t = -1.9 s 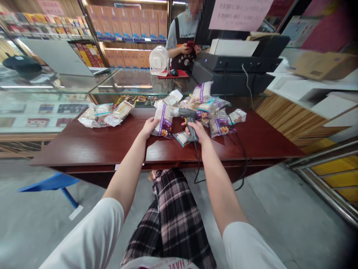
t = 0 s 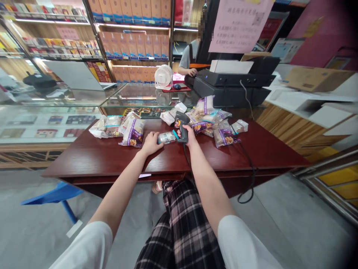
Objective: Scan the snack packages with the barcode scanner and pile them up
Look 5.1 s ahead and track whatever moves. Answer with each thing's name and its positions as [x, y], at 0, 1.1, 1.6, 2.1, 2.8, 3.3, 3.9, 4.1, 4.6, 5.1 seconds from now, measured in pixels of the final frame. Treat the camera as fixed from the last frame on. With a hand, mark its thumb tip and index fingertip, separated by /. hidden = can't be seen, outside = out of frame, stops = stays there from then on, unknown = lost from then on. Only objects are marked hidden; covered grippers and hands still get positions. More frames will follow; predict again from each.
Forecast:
gray handheld barcode scanner: [182, 123] [173, 130] [176, 128] [187, 119] [190, 121] [185, 120] [185, 120] [192, 117] [184, 122] [177, 126]
small clear packet with teal stripe: [167, 137] [151, 127] [144, 123] [129, 135] [127, 137] stops
white-edged pastry packet: [169, 116] [169, 116] [169, 116] [169, 116] [169, 116] [155, 126] [155, 127] [155, 130] [148, 128] [146, 134]
purple-trimmed snack bag: [200, 126] [200, 126] [200, 126] [200, 126] [200, 126] [173, 120] [173, 136] stops
left hand: [163, 143]/[160, 134] [147, 137]/[143, 126] [143, 134]/[135, 124] [142, 134]/[143, 129] [145, 134]/[148, 130] [144, 134]/[146, 130] [148, 132]/[145, 129] [143, 132]/[143, 128] [136, 127]/[124, 122] [137, 125]/[133, 126]
right hand: [182, 124]/[178, 125] [170, 133]/[171, 132] [173, 131]/[173, 128] [183, 122]/[183, 122] [187, 122]/[188, 122] [183, 121]/[182, 123] [183, 122]/[183, 125] [190, 121]/[189, 120] [181, 124]/[182, 125] [174, 128]/[174, 129]

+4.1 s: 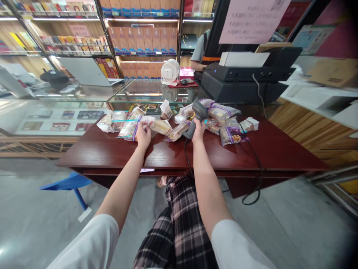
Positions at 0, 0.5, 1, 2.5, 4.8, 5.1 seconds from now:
gray handheld barcode scanner: [198, 114] [189, 119] [181, 123] stops
white-edged pastry packet: [159, 126] [152, 124] [150, 130] [155, 132] [131, 125] [131, 125]
left hand: [148, 127]/[147, 124] [141, 122]/[130, 117] [142, 121]/[138, 122] [147, 121]/[151, 121] unknown
right hand: [195, 118]/[195, 117] [186, 121]/[187, 122] [179, 125]/[178, 125] [177, 127]/[176, 127] [180, 123]/[176, 127] [181, 123]/[177, 126]

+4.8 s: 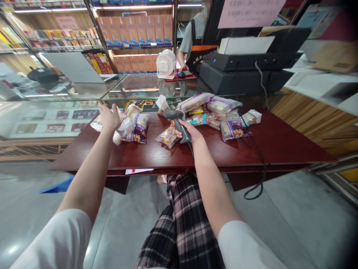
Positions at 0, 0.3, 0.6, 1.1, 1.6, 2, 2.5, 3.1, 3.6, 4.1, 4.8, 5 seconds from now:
gray handheld barcode scanner: [178, 122] [179, 121] [179, 121] [182, 118] [188, 117] [190, 115] [191, 114] [173, 124] [173, 125] [176, 121] [178, 120] [178, 119]
purple-trimmed snack bag: [169, 136] [169, 136] [169, 136] [169, 136] [170, 134] [170, 133] [156, 124] [147, 122] [148, 124] [147, 120] stops
right hand: [178, 119]/[174, 124] [179, 119]/[174, 123] [179, 119]/[175, 122] [184, 117]/[178, 119] [192, 114]/[185, 116] [196, 112]/[186, 116] [196, 111]/[186, 114] [173, 126]/[170, 125] [173, 128]/[169, 126] [176, 125]/[172, 124] [179, 121]/[174, 122] [179, 120]/[175, 122]

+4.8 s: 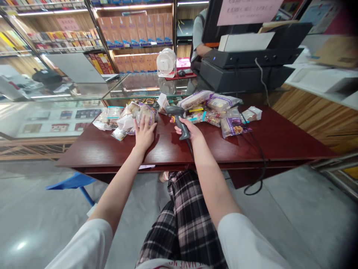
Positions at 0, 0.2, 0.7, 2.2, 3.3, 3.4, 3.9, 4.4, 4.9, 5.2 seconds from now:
gray handheld barcode scanner: [178, 117] [178, 117] [181, 116] [192, 114] [193, 113] [197, 110] [202, 108] stops
white-edged pastry packet: [163, 102] [163, 102] [163, 102] [165, 109] [164, 110] [164, 110] [164, 114] [158, 112] [162, 110] [162, 110]
left hand: [152, 132]/[157, 123] [154, 132]/[157, 124] [152, 131]/[154, 122] [159, 109]/[157, 104] [157, 106]/[152, 99] [160, 106]/[157, 102] [162, 111]/[163, 103] [167, 117]/[167, 115] [186, 130]/[185, 121] [186, 130]/[184, 124]
right hand: [179, 118]/[174, 120] [179, 118]/[175, 119] [184, 112]/[178, 116] [192, 117]/[189, 116] [192, 114]/[189, 114] [197, 110]/[193, 111] [200, 109]/[200, 109] [198, 110]/[198, 110] stops

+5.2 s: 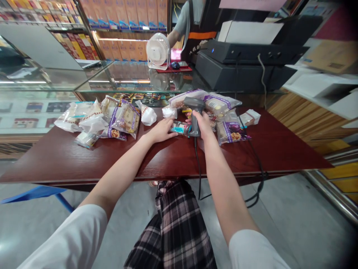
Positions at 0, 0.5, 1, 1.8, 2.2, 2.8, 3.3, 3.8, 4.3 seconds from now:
gray handheld barcode scanner: [195, 111] [198, 108] [187, 118] [187, 117] [186, 118] [187, 119] [189, 116] [194, 112] [199, 112]
small clear packet with teal stripe: [180, 129] [171, 116] [161, 112] [163, 121] [164, 123] [164, 120] [158, 107] [148, 111] [145, 110]
left hand: [177, 134]/[175, 127] [168, 119]/[168, 114] [156, 107]/[167, 111] [159, 110]/[171, 118] [161, 112]/[170, 118] [160, 109]/[169, 115] [152, 101]/[162, 104] [152, 116]/[150, 104] [159, 116]/[158, 112]
right hand: [192, 109]/[192, 112] [196, 107]/[195, 111] [185, 121]/[183, 120] [187, 119]/[183, 120] [185, 120]/[183, 122] [184, 121]/[183, 122] [187, 118]/[184, 118] [193, 111]/[191, 114] [197, 110]/[195, 113]

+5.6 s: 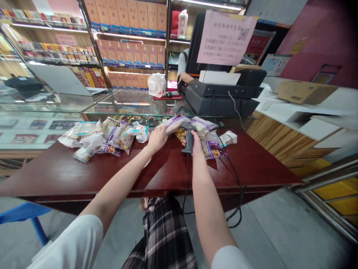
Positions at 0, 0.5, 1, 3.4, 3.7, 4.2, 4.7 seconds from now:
gray handheld barcode scanner: [189, 132] [187, 133] [182, 133] [176, 135] [178, 135] stops
purple-trimmed snack bag: [174, 124] [164, 130] [155, 127] hidden [133, 124] [145, 124] [139, 121]
left hand: [164, 137]/[167, 128] [163, 146]/[161, 136] [149, 133]/[152, 131] unknown
right hand: [191, 129]/[186, 133] [187, 131]/[184, 133] [185, 131]/[180, 134] [177, 136]/[173, 138] [178, 135]/[174, 137] [181, 134]/[176, 136] [182, 133]/[177, 135]

